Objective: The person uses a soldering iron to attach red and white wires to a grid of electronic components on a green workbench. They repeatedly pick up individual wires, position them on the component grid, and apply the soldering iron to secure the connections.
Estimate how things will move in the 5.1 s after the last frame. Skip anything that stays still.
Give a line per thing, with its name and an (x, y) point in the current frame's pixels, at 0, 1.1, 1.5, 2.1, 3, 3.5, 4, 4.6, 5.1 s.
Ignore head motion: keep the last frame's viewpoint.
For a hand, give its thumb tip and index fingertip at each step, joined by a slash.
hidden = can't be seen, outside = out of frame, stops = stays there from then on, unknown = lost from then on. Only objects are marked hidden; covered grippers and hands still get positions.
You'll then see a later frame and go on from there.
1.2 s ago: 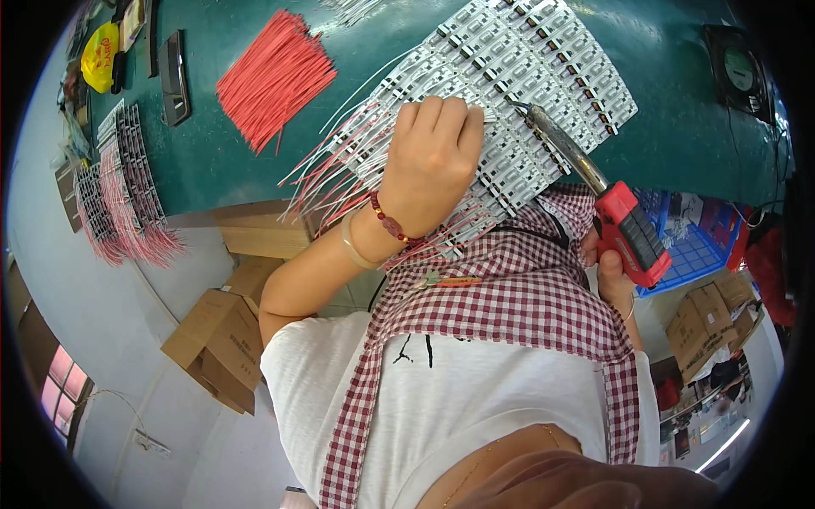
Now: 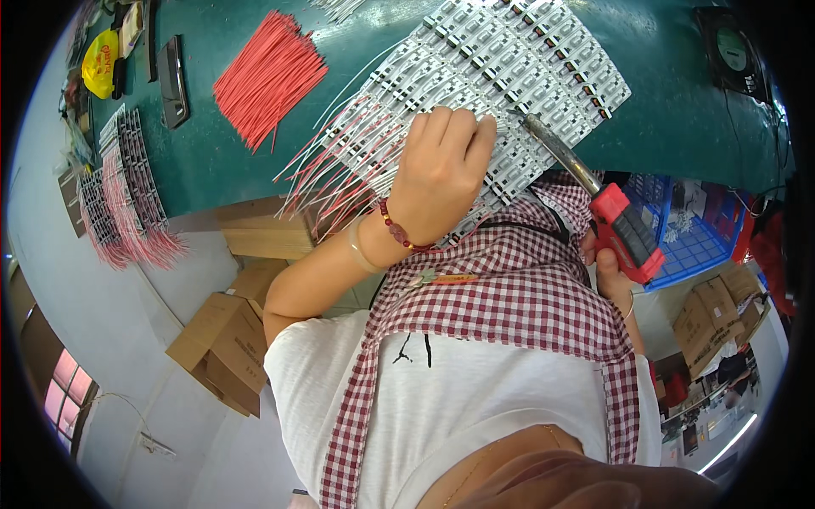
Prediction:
red soldering gun: (610, 207) (604, 215) (614, 217) (602, 219) (607, 224) (604, 223) (611, 227) (610, 235) (617, 232)
left hand: (473, 146)/(492, 122) (481, 148)/(496, 126) (478, 147)/(495, 124) (486, 153)/(504, 131) (491, 157)/(510, 140) (494, 153)/(511, 138) (496, 158)/(512, 140) (504, 157)/(516, 147) (498, 156)/(502, 153)
right hand: (591, 251)/(585, 237) (586, 254)/(583, 240) (594, 257)/(589, 239) (585, 257)/(582, 244) (591, 263)/(585, 247) (590, 262)/(584, 247) (594, 265)/(587, 250) (587, 264)/(585, 254) (592, 264)/(592, 244)

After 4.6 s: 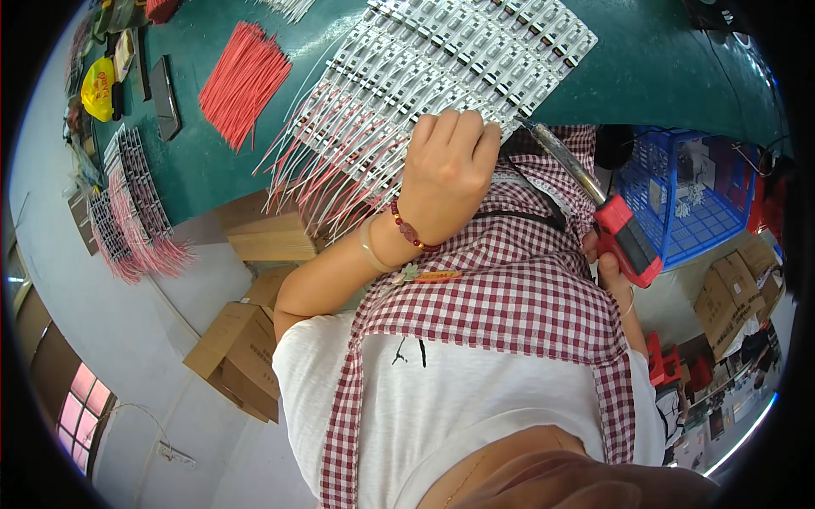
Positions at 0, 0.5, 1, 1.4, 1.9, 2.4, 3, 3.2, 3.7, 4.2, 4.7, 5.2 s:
red soldering gun: (613, 216) (619, 212) (640, 193) (659, 169) (660, 117) (665, 114) (660, 119) (646, 110) (641, 118) (638, 110) (633, 104) (642, 112)
small bunch of red wires: hidden hidden hidden hidden hidden hidden (183, 55) (178, 58) (197, 67) (225, 44) (174, 92) (160, 82)
left hand: (484, 142)/(495, 130) (476, 142)/(479, 138) (458, 118)/(456, 117) outside (228, 46)/(226, 40) (231, 51)/(230, 48) (182, 60)/(186, 47) (171, 52)/(180, 31) (172, 67)/(178, 51) (175, 49)/(186, 38) (164, 84)/(167, 79) (145, 79)/(153, 66)
right hand: (590, 249)/(588, 238) (595, 249)/(594, 227) (627, 243)/(614, 189) (659, 214)/(631, 167) (675, 157)/(630, 127) (678, 155)/(628, 123) (670, 153)/(622, 126) (659, 145)/(615, 125) (641, 154)/(610, 130) (635, 148)/(600, 126) (632, 143)/(595, 119) (641, 147)/(606, 122)

